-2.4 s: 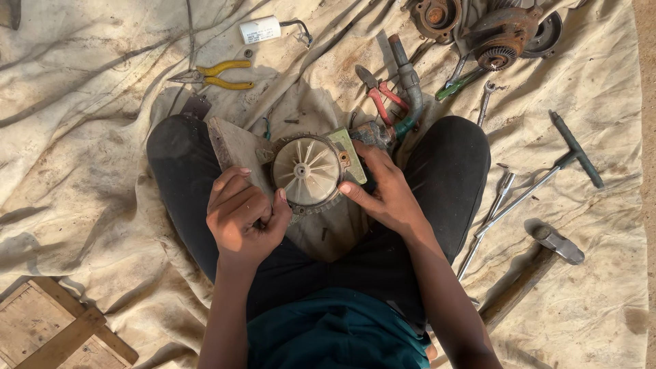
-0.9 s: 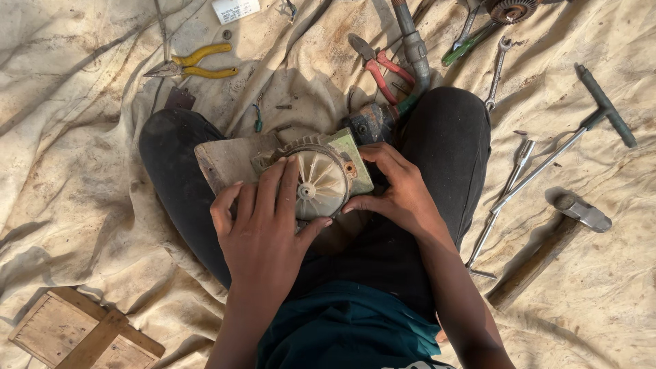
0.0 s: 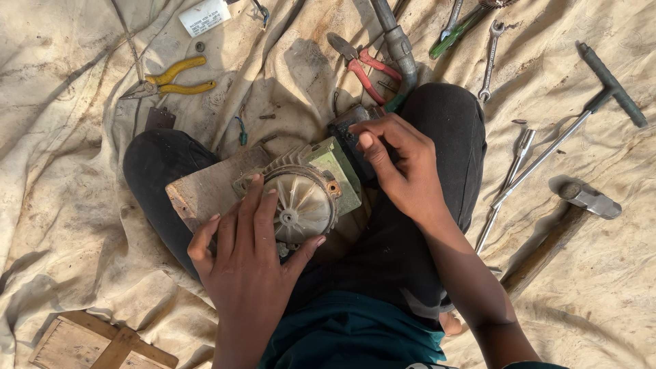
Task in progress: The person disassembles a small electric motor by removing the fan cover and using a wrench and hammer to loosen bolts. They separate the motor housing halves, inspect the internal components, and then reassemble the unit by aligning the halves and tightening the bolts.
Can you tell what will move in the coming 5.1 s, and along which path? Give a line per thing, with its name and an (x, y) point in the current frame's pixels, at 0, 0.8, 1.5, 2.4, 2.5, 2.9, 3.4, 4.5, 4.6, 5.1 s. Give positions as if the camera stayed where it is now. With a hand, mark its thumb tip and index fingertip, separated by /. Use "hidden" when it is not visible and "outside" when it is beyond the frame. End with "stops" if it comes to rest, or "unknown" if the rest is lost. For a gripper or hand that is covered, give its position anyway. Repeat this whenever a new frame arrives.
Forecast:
green electric motor pump on wooden base: (294, 195) (300, 195) (300, 198) (296, 202) (293, 202) (294, 193) (298, 169) (273, 122) (266, 117) (256, 123)
left hand: (322, 235)/(268, 195) (325, 250)/(304, 211) (314, 243)/(288, 200) (255, 251)/(222, 230) (251, 249)/(218, 226) (250, 224)/(205, 186) (245, 194)/(196, 145) (160, 58)/(125, 1) (147, 44)/outside (130, 101)/(124, 79)
right hand: (355, 140)/(352, 130) (354, 223)/(356, 200) (351, 199)/(347, 186) (351, 215)/(349, 191) (346, 224)/(344, 192) (342, 215)/(345, 170) (347, 179)/(363, 142) (382, 184)/(386, 168) (373, 179)/(376, 165) (354, 177)/(363, 161)

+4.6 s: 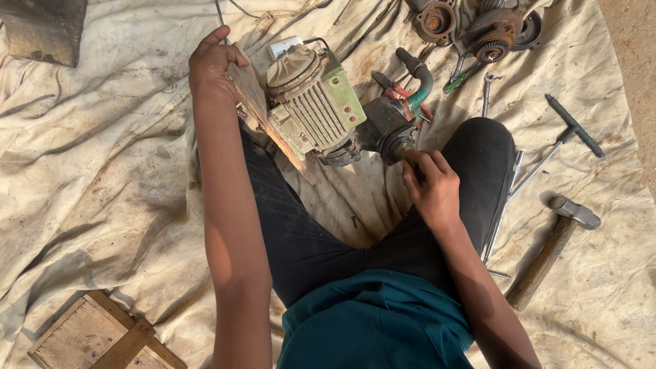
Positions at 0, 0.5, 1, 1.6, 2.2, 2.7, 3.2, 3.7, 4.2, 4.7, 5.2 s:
green electric motor pump on wooden base: (323, 115) (320, 113) (304, 96) (307, 94) (306, 94) (305, 93) (301, 92) (302, 94) (309, 96) stops
left hand: (242, 58)/(231, 24) (235, 84)/(221, 77) (214, 66)/(232, 75) (221, 66)/(237, 74) (228, 63)/(230, 63) (227, 63)/(228, 64) (224, 62)/(225, 63) (224, 63)/(225, 66) (230, 68)/(234, 68) stops
right hand: (404, 165)/(408, 152) (391, 161)/(399, 146) (390, 159)/(397, 132) (387, 156)/(395, 131) (382, 157)/(389, 137) (381, 157)/(387, 136) (380, 157)/(385, 137) (362, 175)/(358, 159) (357, 184)/(354, 165) stops

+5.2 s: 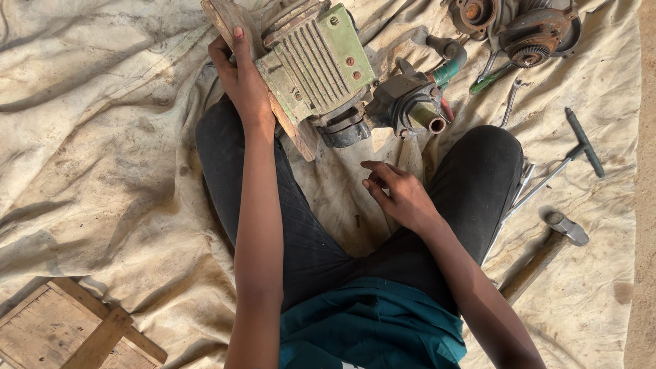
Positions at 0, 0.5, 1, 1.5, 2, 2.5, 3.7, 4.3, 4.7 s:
right hand: (364, 184)/(363, 166) (364, 184)/(364, 166) (364, 184)/(364, 166) (365, 184)/(364, 166) (367, 183)/(365, 169) (366, 184)/(365, 170) (361, 154)/(365, 121) (353, 150)/(366, 120) (342, 159)/(348, 123)

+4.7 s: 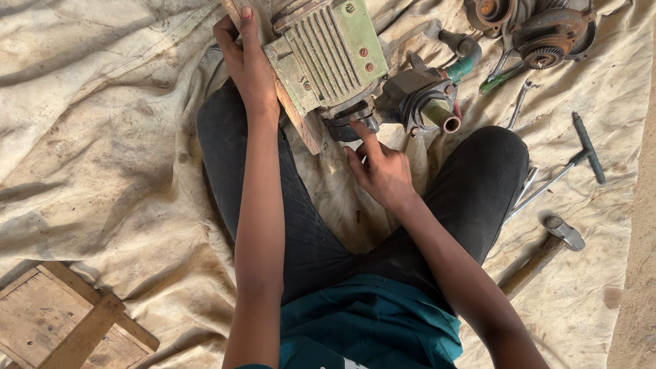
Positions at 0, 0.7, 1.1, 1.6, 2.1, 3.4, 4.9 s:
green electric motor pump on wooden base: (334, 70) (334, 68) (333, 69) (328, 69) (324, 68) (326, 76) (420, 194)
left hand: (245, 8)/(244, 4) (245, 9)/(243, 4) (244, 6)/(244, 5) (238, 6)/outside (233, 5)/(228, 3) outside (336, 86)/(349, 115)
right hand: (347, 154)/(356, 117) (316, 174)/(335, 121) (313, 174)/(331, 118) (335, 158)/(328, 120) (307, 174)/(331, 119) (471, 49)/(444, 49) (586, 209)/(570, 212)

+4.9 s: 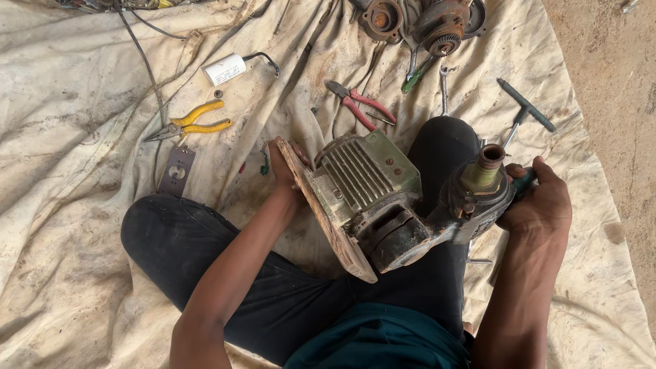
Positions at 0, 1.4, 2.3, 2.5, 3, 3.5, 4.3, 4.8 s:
green electric motor pump on wooden base: (384, 200) (337, 105) (340, 200) (332, 194) (319, 174) (298, 154) (320, 166) (342, 189)
left hand: (274, 130)/(295, 150) (230, 120)/(257, 142) (264, 253)/(293, 271) (291, 243)/(291, 269) (294, 227)/(286, 256) (257, 182)/(256, 203) (289, 210)/(291, 235) (243, 219)/(267, 252)
right hand: (539, 161)/(527, 168) outside/(431, 8) (405, 74)/(387, 81) (373, 68)/(361, 82) (516, 106)/(519, 100) (477, 214)/(479, 212) (284, 124)/(314, 125) (383, 156)/(422, 147)

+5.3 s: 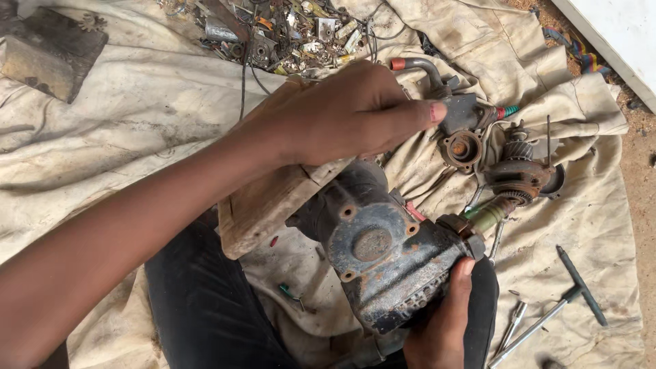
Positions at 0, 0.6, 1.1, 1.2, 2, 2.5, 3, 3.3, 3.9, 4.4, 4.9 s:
green electric motor pump on wooden base: (364, 236) (372, 260) (359, 229) (357, 222) (342, 217) (337, 212) (371, 205) (337, 171) (367, 265) (332, 296) (304, 324)
left hand: (434, 117)/(360, 154) (441, 211)/(429, 198) outside/(314, 342) (337, 364)/(305, 336) (278, 335)/(266, 293) (282, 326)/(279, 282) (294, 343)/(296, 320) (295, 349)/(285, 329) outside outside outside
right hand: (471, 260)/(434, 232) (434, 300)/(400, 283) (419, 277)/(392, 256) (410, 275)/(382, 253) (358, 264)/(325, 251) (355, 256)/(321, 245) (374, 265)/(340, 252) (426, 232)/(412, 206) (465, 305)/(457, 310) outside/(395, 335) outside

